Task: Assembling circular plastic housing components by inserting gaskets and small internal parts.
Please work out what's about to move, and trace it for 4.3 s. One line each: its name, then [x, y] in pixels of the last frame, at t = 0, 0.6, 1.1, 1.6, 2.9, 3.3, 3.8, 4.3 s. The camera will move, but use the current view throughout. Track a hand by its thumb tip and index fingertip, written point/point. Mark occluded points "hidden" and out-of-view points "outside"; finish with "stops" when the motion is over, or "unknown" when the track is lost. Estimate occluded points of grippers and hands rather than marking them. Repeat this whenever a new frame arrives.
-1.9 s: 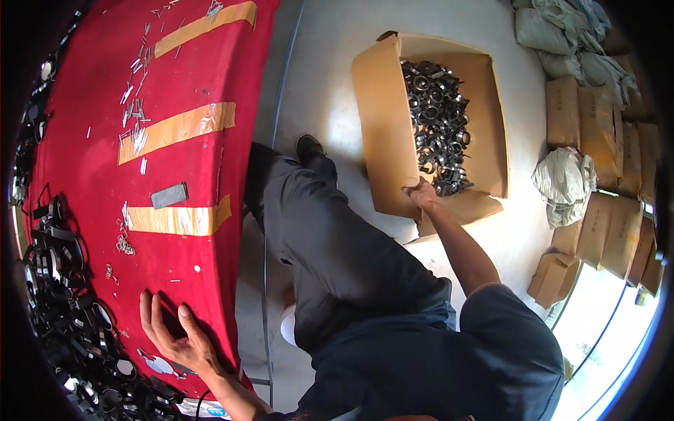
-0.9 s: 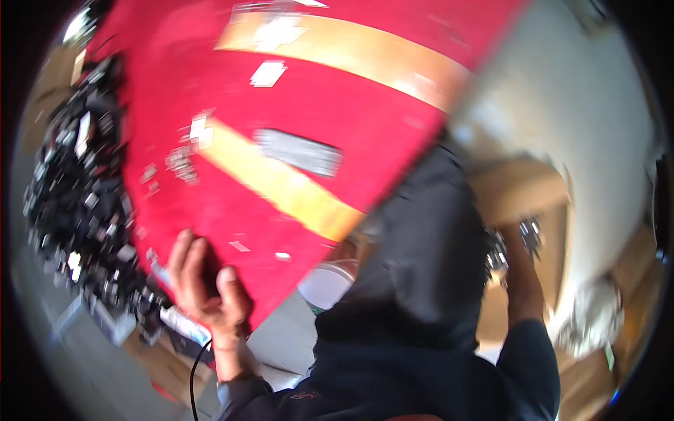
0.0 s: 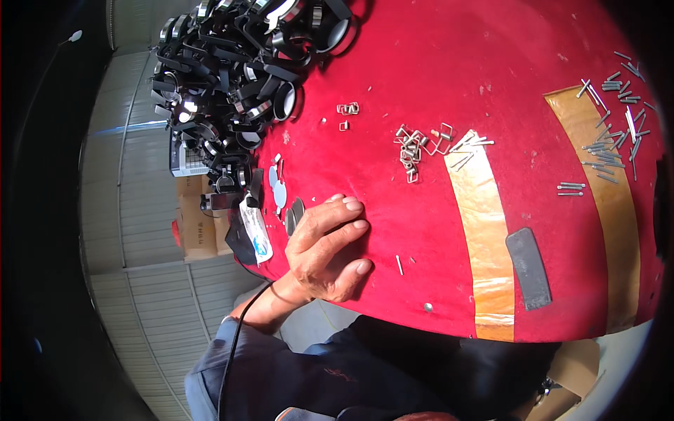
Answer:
bunch of black plastic rings with handles: hidden hidden hidden hidden outside outside hidden [488, 23]
left hand: [370, 260]/[362, 223] [378, 252]/[371, 220] [390, 244]/[377, 218] [394, 243]/[386, 221] [381, 215]/[379, 188] [387, 222]/[385, 195] [392, 238]/[388, 211] [394, 249]/[387, 226]

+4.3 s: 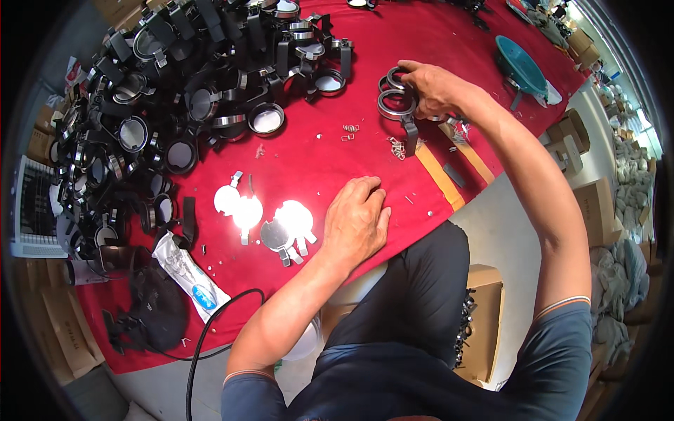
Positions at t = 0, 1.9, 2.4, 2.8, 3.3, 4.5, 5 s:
black ring housing with handle: hidden [378, 157] [375, 159] [367, 161] [358, 165] [367, 169] [364, 173]
round metal lid with tab: [247, 212] [244, 214] [245, 200] [351, 151] [399, 210] [409, 176] [365, 169]
left hand: [384, 209]/[381, 193] [397, 198]/[389, 164] [390, 199]/[385, 164] [370, 191]/[367, 160] [351, 185]/[348, 170] [369, 183]/[348, 156] [369, 183]/[350, 157]
right hand: [421, 113]/[403, 89] [259, 201]/[248, 187] [248, 224]/[249, 213] [358, 178]/[353, 171] [414, 213]/[408, 207] [429, 188]/[429, 179] [386, 173]/[389, 166]

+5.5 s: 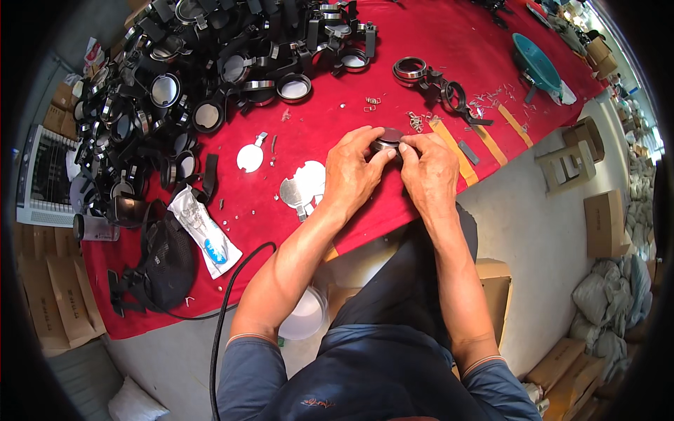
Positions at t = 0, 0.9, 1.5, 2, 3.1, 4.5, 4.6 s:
small metal hinge pin: hidden hidden [439, 119] [408, 156] [400, 153] hidden hidden
left hand: [391, 153]/[379, 131] [394, 173]/[382, 141] [397, 174]/[383, 144] [396, 172]/[382, 144] [390, 156]/[381, 140] [383, 158]/[379, 140] [383, 158]/[379, 140]
right hand: [406, 144]/[408, 139] [404, 134]/[405, 139] [441, 112]/[441, 114] [420, 157]/[414, 143] [408, 158]/[409, 146] [448, 117]/[452, 113] [450, 116]/[452, 112]

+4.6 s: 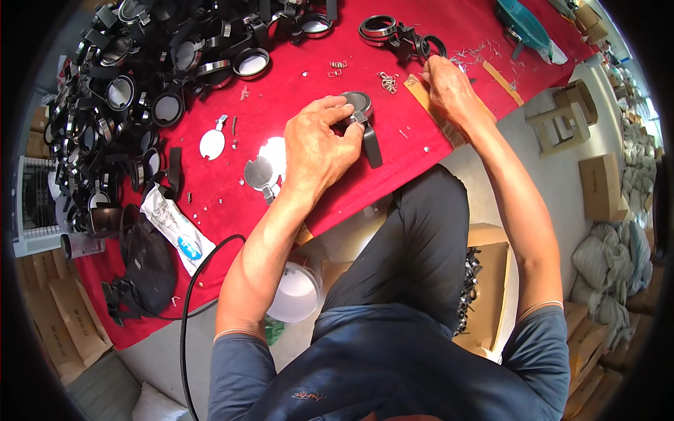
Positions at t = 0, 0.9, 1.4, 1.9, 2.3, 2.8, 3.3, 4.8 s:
flat dark grey bar tool: [451, 112] [451, 112] [451, 112] [451, 112] [451, 112] [451, 112] [451, 112] [384, 116]
left hand: [353, 126]/[347, 107] [351, 127]/[344, 108] [351, 127]/[345, 108] [349, 125]/[351, 106] [353, 124]/[352, 109] [348, 127]/[352, 108] [347, 127]/[352, 108] [377, 152]/[363, 103]
right hand: [428, 75]/[430, 70] [376, 114]/[364, 114] [373, 111]/[361, 109] [366, 113]/[357, 106] [369, 115]/[360, 108] [366, 125]/[363, 122] [365, 131]/[362, 123] [394, 120]/[390, 115]

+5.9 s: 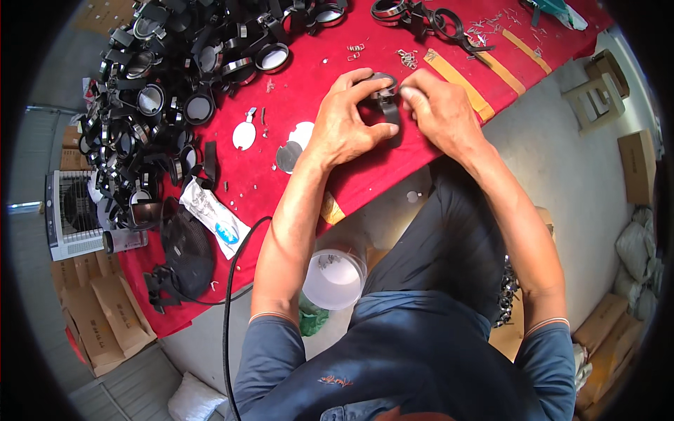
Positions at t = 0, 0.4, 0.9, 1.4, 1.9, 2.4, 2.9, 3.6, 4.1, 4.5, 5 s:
flat dark grey bar tool: hidden hidden [404, 106] [423, 97] [420, 88] [399, 97] [404, 98] hidden hidden hidden [416, 104]
left hand: [391, 131]/[390, 81] [387, 136]/[382, 83] [387, 134]/[377, 84] [396, 133]/[381, 85] [400, 131]/[383, 85] [395, 124]/[384, 85] [393, 120]/[381, 85] [383, 107]/[379, 84] stops
right hand: [406, 91]/[405, 81] [404, 86]/[399, 88] [395, 82]/[400, 95] [418, 97]/[413, 89] [416, 90]/[417, 83] [386, 109]/[402, 92] [389, 103]/[398, 92] [394, 92]/[397, 103] [390, 93]/[393, 103] [393, 91]/[390, 102] [399, 96]/[398, 99]

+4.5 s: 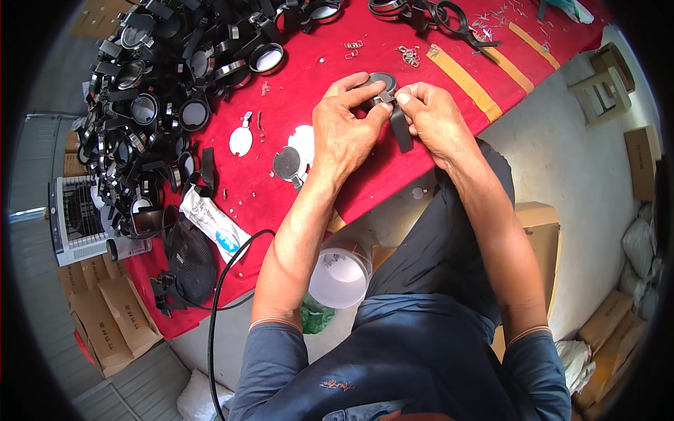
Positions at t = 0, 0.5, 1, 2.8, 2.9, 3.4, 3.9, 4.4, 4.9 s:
black ring housing with handle: [381, 92] [383, 92] [384, 92] [390, 84] [391, 76] [380, 73] [358, 59] outside hidden
round metal lid with tab: [380, 83] [382, 84] [382, 83] [386, 74] [386, 68] [375, 65] [352, 53] outside hidden
flat dark grey bar tool: hidden [420, 103] [408, 88] [451, 95] [450, 95] [423, 101] stops
left hand: [385, 109]/[380, 84] [386, 109]/[381, 83] [388, 108]/[382, 83] [412, 131]/[374, 61] [416, 135]/[371, 60] [410, 127]/[357, 61] [369, 87]/[324, 61] [392, 98]/[355, 61] [390, 102]/[356, 63]
right hand: [395, 90]/[392, 101] [402, 95]/[400, 97] [413, 104]/[401, 87] [451, 89]/[453, 82] [452, 91]/[454, 84] [438, 94]/[441, 72] [402, 85]/[401, 58] outside outside

